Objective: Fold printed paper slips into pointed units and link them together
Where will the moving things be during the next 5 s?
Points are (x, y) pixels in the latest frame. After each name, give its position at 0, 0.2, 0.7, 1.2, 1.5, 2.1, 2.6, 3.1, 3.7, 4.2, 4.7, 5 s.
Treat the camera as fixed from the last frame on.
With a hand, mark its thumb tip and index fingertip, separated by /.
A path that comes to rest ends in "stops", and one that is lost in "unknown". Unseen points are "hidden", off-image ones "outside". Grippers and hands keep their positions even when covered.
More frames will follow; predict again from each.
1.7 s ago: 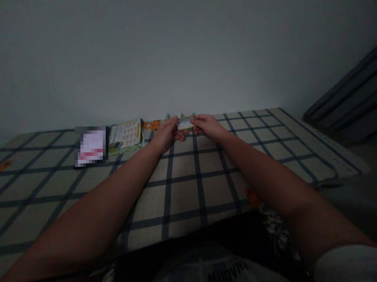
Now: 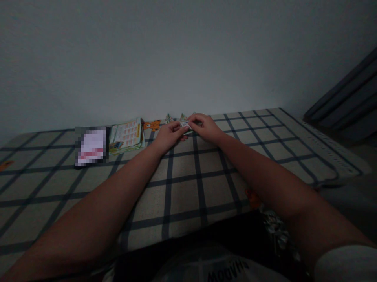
left hand: (192, 128)/(187, 130) (187, 122)/(187, 128) (184, 121)/(183, 132) (187, 125)/(187, 126) (186, 124)/(187, 126) (185, 123)/(187, 125) (186, 124)/(188, 127) (184, 123)/(185, 127) (184, 124)/(185, 128) (185, 126)/(185, 130) stops
right hand: (188, 124)/(189, 125) (188, 123)/(189, 125) (189, 123)/(190, 124) (190, 122)/(191, 124) (189, 122)/(191, 124) (190, 123)/(191, 124) (191, 122)/(193, 124) (192, 121)/(194, 123) (188, 118)/(191, 118) (188, 121)/(190, 124) stops

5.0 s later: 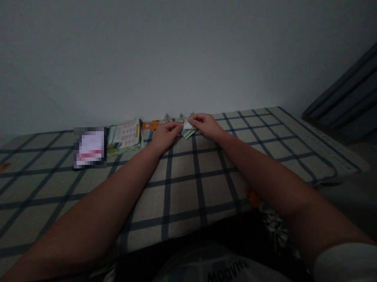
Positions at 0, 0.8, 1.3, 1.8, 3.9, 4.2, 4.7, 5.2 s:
green and white printed paper slip: (188, 129) (190, 132) (187, 123) (188, 123) (187, 125) (187, 125) (189, 119) (191, 118)

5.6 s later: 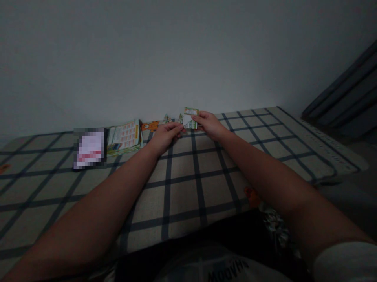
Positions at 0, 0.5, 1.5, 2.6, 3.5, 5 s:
green and white printed paper slip: (191, 118) (191, 118) (187, 126) (186, 125) (186, 125) (185, 120)
left hand: (184, 126)/(183, 131) (184, 126)/(182, 132) (185, 128)/(180, 132) (183, 125)/(181, 130) (183, 125)/(180, 129) (186, 126)/(185, 124)
right hand: (189, 116)/(190, 118) (189, 116)/(190, 118) (185, 124)/(190, 127) (186, 125)/(188, 126) (185, 127)/(185, 126) (185, 127)/(185, 130)

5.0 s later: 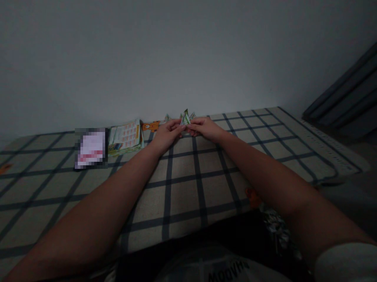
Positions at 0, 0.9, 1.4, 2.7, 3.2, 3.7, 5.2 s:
green and white printed paper slip: (186, 121) (187, 128) (189, 125) (186, 130) stops
left hand: (187, 126)/(185, 124) (184, 129)/(182, 134) (186, 126)/(183, 132) (185, 126)/(186, 130) (184, 125)/(186, 124) stops
right hand: (185, 127)/(186, 130) (184, 123)/(185, 121) (187, 117)/(189, 121) (185, 124)/(187, 124) (186, 122)/(188, 122) (185, 122)/(190, 123) (185, 124)/(187, 126)

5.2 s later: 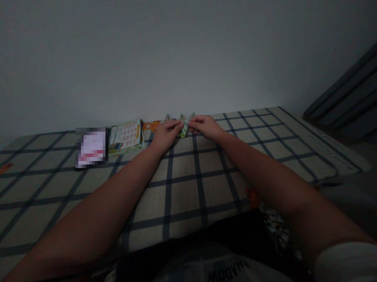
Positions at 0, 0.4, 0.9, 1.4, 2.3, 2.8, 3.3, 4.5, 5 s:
left hand: (185, 124)/(186, 125) (185, 125)/(186, 125) (186, 125)/(185, 126) (183, 125)/(182, 126) (180, 122)/(178, 123) (186, 126)/(180, 132) (184, 124)/(180, 130) (182, 122)/(180, 131) (184, 123)/(181, 127)
right hand: (185, 124)/(188, 126) (186, 123)/(189, 126) (184, 126)/(190, 128) (185, 127)/(187, 128) (186, 128)/(188, 129) (188, 132)/(191, 133) (186, 129)/(190, 132) stops

